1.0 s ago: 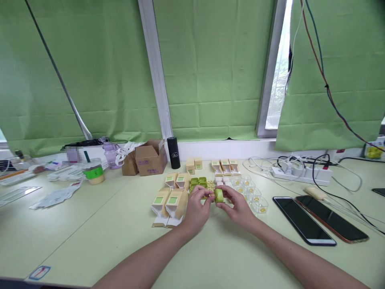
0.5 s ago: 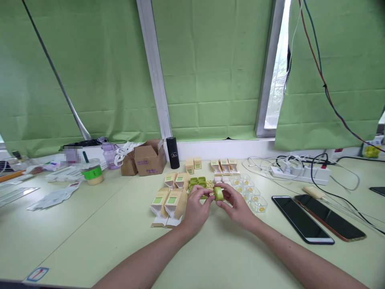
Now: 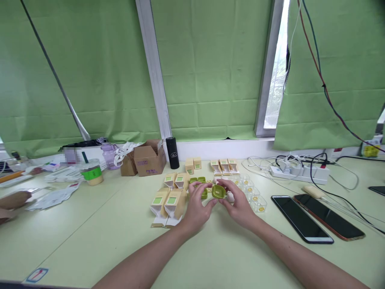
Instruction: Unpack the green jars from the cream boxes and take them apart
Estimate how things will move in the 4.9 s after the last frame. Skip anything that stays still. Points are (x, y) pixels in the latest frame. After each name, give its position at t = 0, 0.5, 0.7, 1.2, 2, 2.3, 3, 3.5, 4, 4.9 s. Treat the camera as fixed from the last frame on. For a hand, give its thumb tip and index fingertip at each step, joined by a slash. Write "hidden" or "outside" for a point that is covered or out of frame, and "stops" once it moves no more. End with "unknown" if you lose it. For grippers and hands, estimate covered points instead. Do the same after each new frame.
green square jar part: (218, 192) (216, 191) (216, 192) (217, 194) (218, 196) (218, 196) (217, 195) (216, 194) (213, 191) (198, 179)
left hand: (215, 199)/(213, 186) (215, 198)/(214, 185) (215, 199)/(215, 186) (215, 200)/(218, 188) (217, 202)/(220, 189) (217, 200)/(220, 188) (215, 200)/(218, 187) (215, 199)/(217, 187) (210, 197)/(213, 185) (198, 184)/(194, 176)
right hand: (221, 198)/(217, 181) (223, 197)/(218, 187) (224, 195)/(217, 191) (224, 194)/(217, 195) (225, 195)/(220, 198) (225, 194)/(220, 199) (224, 194)/(220, 199) (224, 195)/(220, 199) (222, 196)/(218, 199) (214, 194)/(212, 197)

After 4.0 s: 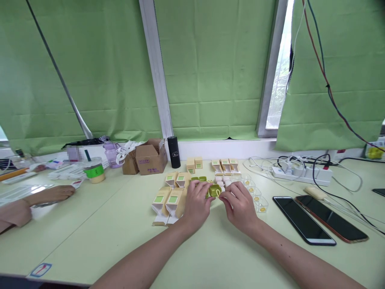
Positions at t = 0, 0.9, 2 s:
green square jar part: (214, 190) (199, 179) (203, 182)
left hand: (212, 196)/(214, 184) (200, 184)/(196, 175) (200, 182)/(200, 186)
right hand: (224, 195)/(220, 199) (215, 194)/(213, 197) (214, 216)/(213, 219)

